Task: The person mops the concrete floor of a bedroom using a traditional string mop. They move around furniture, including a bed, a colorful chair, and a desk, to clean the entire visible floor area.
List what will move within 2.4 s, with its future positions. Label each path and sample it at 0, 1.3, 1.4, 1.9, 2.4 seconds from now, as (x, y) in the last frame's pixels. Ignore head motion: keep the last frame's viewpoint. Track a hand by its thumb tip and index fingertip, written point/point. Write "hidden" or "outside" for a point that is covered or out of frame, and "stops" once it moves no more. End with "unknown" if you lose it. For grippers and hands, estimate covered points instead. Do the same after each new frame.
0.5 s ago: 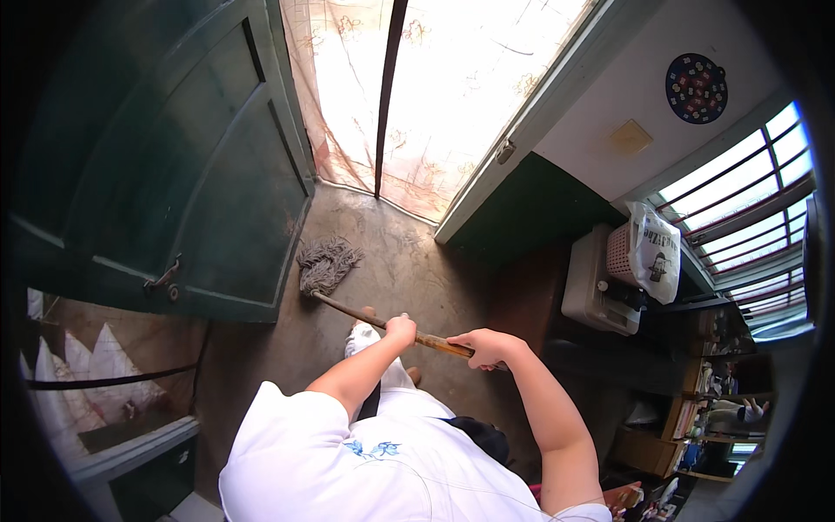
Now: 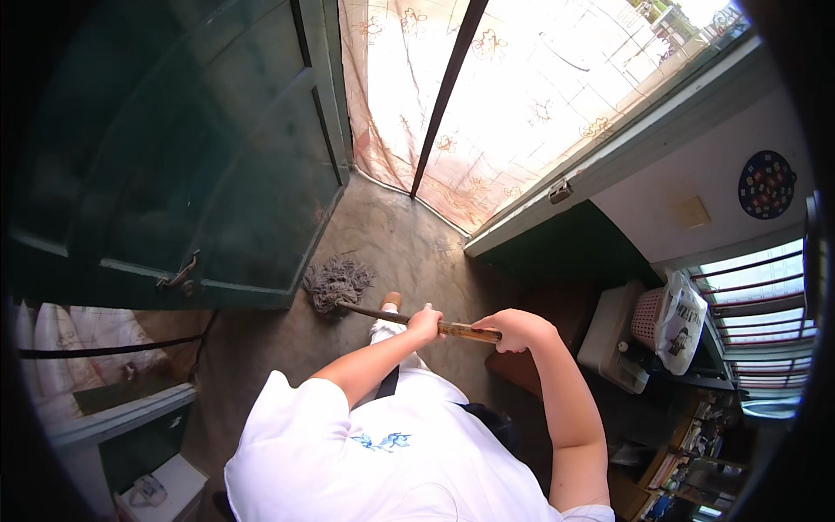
string mop with wooden handle: (391, 317) (456, 162) (460, 151) (456, 74) (475, 51)
brown mesh door curtain panel: (395, 91) (409, 12) (410, 6) outside (304, 2)
brown mesh door curtain panel: (541, 104) (541, 104) (541, 104) (579, 18) (564, 31)
left hand: (442, 335)/(439, 325) (468, 111)/(464, 80) (474, 97)/(469, 67) (469, 16)/(466, 11) outside
right hand: (509, 346)/(477, 328) (454, 194)/(458, 181) (458, 175)/(460, 166) (451, 95)/(452, 92) (492, 72)/(494, 74)

